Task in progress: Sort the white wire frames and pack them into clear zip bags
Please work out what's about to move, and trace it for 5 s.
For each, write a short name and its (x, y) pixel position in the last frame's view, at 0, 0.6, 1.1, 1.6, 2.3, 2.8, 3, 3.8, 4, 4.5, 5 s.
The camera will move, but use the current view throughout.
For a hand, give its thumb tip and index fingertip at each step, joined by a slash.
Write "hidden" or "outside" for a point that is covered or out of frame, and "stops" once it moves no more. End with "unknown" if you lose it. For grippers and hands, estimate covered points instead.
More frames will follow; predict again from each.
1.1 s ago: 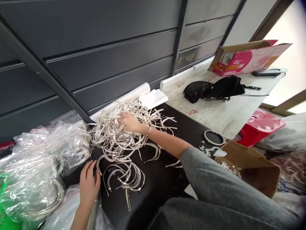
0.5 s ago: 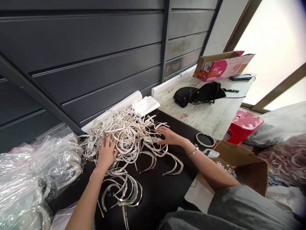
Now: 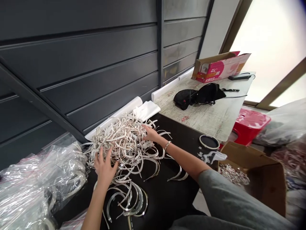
tangled pile of white wire frames: (122, 143) (122, 144) (119, 147) (119, 147) (119, 147) (119, 151) (121, 148) stops
curved white wire frame: (182, 174) (182, 174) (182, 174) (182, 174) (174, 171) hidden hidden hidden hidden hidden hidden
left hand: (116, 158)/(111, 148) (107, 164)/(100, 153) (96, 169)/(93, 159) (88, 178)/(86, 166) (85, 183)/(83, 170) (84, 185)/(81, 174) (79, 188)/(75, 177) (78, 191)/(76, 177) (77, 192)/(75, 179) (70, 195)/(67, 182) (77, 193)/(76, 179)
right hand: (143, 139)/(141, 125) (112, 158)/(110, 152) (157, 137)/(159, 134) (155, 132)/(155, 131) (173, 161)/(173, 157) (146, 141)/(146, 138) (148, 157)/(144, 145) (152, 153)/(149, 153) (139, 148)/(138, 147) (133, 158)/(133, 159) (157, 179)/(157, 184)

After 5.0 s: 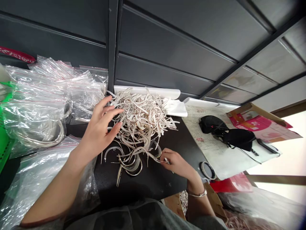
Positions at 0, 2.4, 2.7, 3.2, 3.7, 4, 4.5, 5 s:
right hand: (164, 161)/(162, 164) (150, 116)/(151, 114) (140, 127)/(137, 119) (153, 117)/(151, 116) (157, 111)/(154, 119) (143, 127)/(144, 123) (148, 122)/(146, 122) (145, 132)/(142, 122)

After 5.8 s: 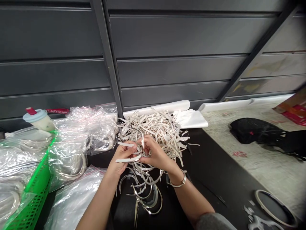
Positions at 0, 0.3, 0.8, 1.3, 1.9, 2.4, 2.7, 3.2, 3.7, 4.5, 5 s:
small bunch of white wire frames: (131, 153) (137, 143) (131, 153) (120, 135) (117, 135) (121, 134) (134, 146) (136, 154) (114, 137) (131, 141) (127, 141)
left hand: (138, 147)/(136, 148) (141, 146)/(142, 145) (138, 150)/(139, 154) (116, 142)/(119, 144) (113, 141)/(115, 143) (118, 142)/(120, 141) (132, 150)/(134, 155) (137, 156)/(137, 164) (114, 138)/(115, 140) (131, 144)/(133, 141) (129, 145)/(130, 143)
right hand: (137, 159)/(136, 144) (138, 155)/(148, 156) (135, 168)/(141, 167) (157, 138)/(164, 146) (158, 149)/(161, 155) (140, 170)/(144, 174) (147, 162)/(142, 164) (144, 148)/(145, 146) (145, 144)/(143, 144) (141, 147)/(142, 147) (142, 146)/(149, 131)

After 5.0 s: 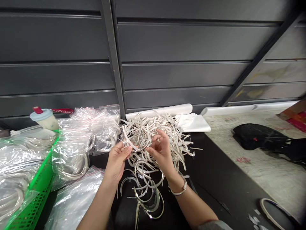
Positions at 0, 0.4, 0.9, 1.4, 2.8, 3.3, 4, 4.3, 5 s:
small bunch of white wire frames: (131, 142) (132, 143) (129, 137) (129, 138) (139, 140) (120, 136) (133, 143) (141, 148) (131, 147)
left hand: (133, 146)/(134, 144) (137, 149)/(137, 145) (135, 145)/(135, 142) (131, 142)/(132, 140) (141, 148)/(142, 144) (124, 141)/(125, 139) (137, 149)/(140, 147) (142, 157)/(145, 151) (130, 150)/(127, 144)
right hand: (146, 147)/(152, 133) (145, 149)/(145, 151) (153, 138)/(152, 139) (156, 135)/(156, 137) (146, 147)/(151, 151) (166, 130)/(164, 130) (152, 147)/(145, 145) (144, 162)/(134, 160) (178, 147)/(171, 142)

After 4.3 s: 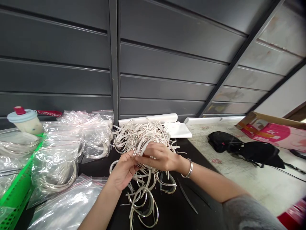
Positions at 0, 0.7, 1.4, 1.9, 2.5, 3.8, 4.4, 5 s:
small bunch of white wire frames: (141, 148) (131, 148) (138, 150) (124, 140) (125, 142) (126, 138) (126, 139) (136, 144)
left hand: (142, 156)/(144, 151) (131, 150)/(128, 145) (138, 152)/(136, 149) (126, 142)/(125, 141) (124, 146)/(125, 140) (130, 145)/(130, 141) (130, 145)/(130, 141) (140, 151)/(141, 147)
right hand: (143, 161)/(136, 158) (172, 146)/(167, 142) (150, 164)/(148, 160) (156, 157)/(154, 157) (146, 129)/(151, 131) (149, 131)/(151, 134) (149, 128)/(152, 131) (146, 131)/(152, 139)

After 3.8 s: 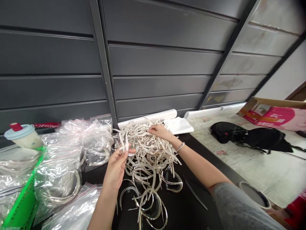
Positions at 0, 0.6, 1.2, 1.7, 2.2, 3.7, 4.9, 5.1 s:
small bunch of white wire frames: (124, 142) (124, 143) (134, 148) (136, 150) (123, 146) stops
left hand: (129, 150)/(129, 145) (128, 150)/(129, 145) (139, 155)/(140, 151) (136, 156)/(138, 152) (118, 151)/(119, 144) (127, 150)/(127, 146) (131, 153)/(130, 147) (132, 156)/(127, 148)
right hand: (148, 132)/(150, 134) (147, 128)/(151, 132) (144, 133)/(151, 141) (150, 127)/(150, 135) (156, 119)/(156, 120) (155, 129)/(153, 119) (138, 153)/(138, 158) (137, 155)/(136, 159)

